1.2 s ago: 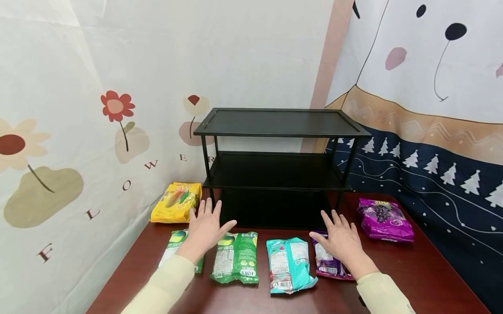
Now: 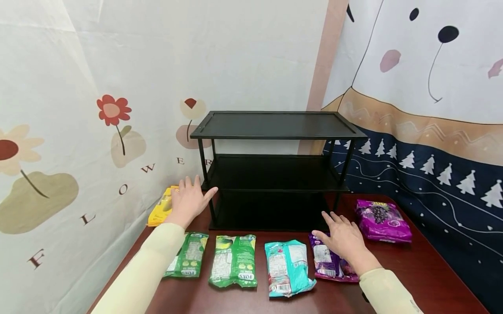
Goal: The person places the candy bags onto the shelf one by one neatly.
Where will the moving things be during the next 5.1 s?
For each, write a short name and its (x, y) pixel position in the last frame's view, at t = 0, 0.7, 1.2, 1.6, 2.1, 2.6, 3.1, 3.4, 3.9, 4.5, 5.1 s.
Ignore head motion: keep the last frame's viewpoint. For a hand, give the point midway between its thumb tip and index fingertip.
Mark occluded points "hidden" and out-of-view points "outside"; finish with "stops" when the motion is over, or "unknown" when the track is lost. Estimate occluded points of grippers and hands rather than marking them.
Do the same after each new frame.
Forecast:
right hand: (313, 223) (317, 224) (315, 236) (311, 243) (309, 252) (311, 252) (313, 253) (315, 255) (318, 253) (318, 243) (320, 236)

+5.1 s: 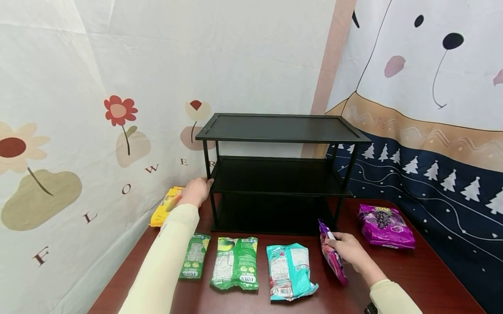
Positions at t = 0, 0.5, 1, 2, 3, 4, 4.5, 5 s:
purple Fox's Berries candy bag: (332, 254) (333, 250) (341, 250) (345, 254) (334, 259) (337, 260) stops
right hand: (323, 239) (327, 236) (337, 236) (349, 238) (322, 250) (321, 257) (323, 256) (328, 253)

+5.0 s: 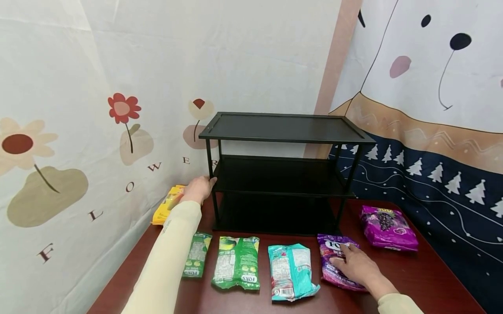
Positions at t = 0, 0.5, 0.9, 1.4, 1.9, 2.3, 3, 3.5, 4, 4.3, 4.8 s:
purple Fox's Berries candy bag: (342, 261) (342, 262) (343, 262) (342, 262) (338, 261) (338, 261) (337, 260) (334, 258) (332, 257) (333, 255) (336, 252)
right hand: (330, 254) (343, 251) (347, 257) (347, 261) (347, 259) (347, 258) (344, 256) (339, 251) (336, 244) (334, 240) (332, 236)

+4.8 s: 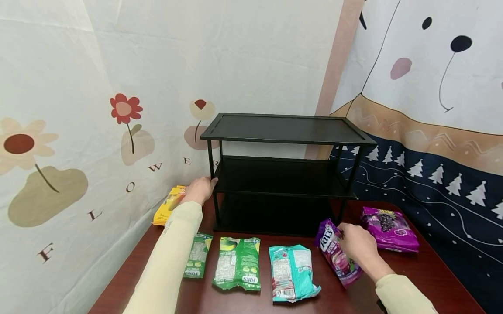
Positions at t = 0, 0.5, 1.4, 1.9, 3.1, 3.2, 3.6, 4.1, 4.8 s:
purple Fox's Berries candy bag: (337, 253) (337, 242) (330, 219) (329, 200) (330, 170) (331, 167) (332, 158) (337, 147) (343, 125)
right hand: (333, 237) (334, 229) (332, 209) (334, 191) (343, 164) (343, 162) (346, 152) (350, 141) (356, 119)

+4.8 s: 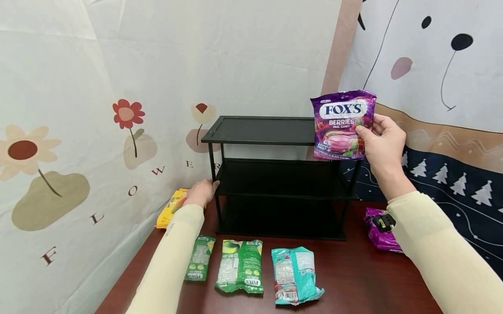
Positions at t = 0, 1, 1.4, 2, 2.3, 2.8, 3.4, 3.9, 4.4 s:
purple Fox's Berries candy bag: (343, 126) (342, 113) (339, 119) (333, 131) (333, 131) (333, 130) (330, 130) (326, 128) (325, 128)
right hand: (355, 119) (351, 104) (349, 108) (340, 111) (328, 126) (328, 136) (325, 141) (318, 146) (313, 144)

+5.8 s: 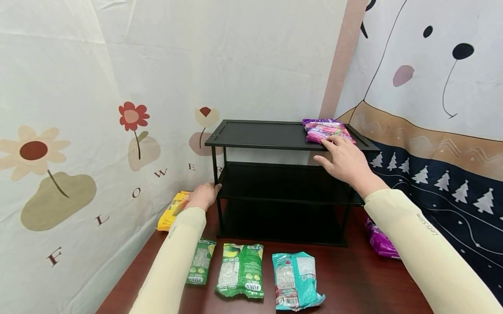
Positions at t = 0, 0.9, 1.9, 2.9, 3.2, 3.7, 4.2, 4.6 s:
right hand: (313, 149) (314, 150) (333, 141) (366, 150) (365, 158) (358, 174) (349, 187) (347, 191)

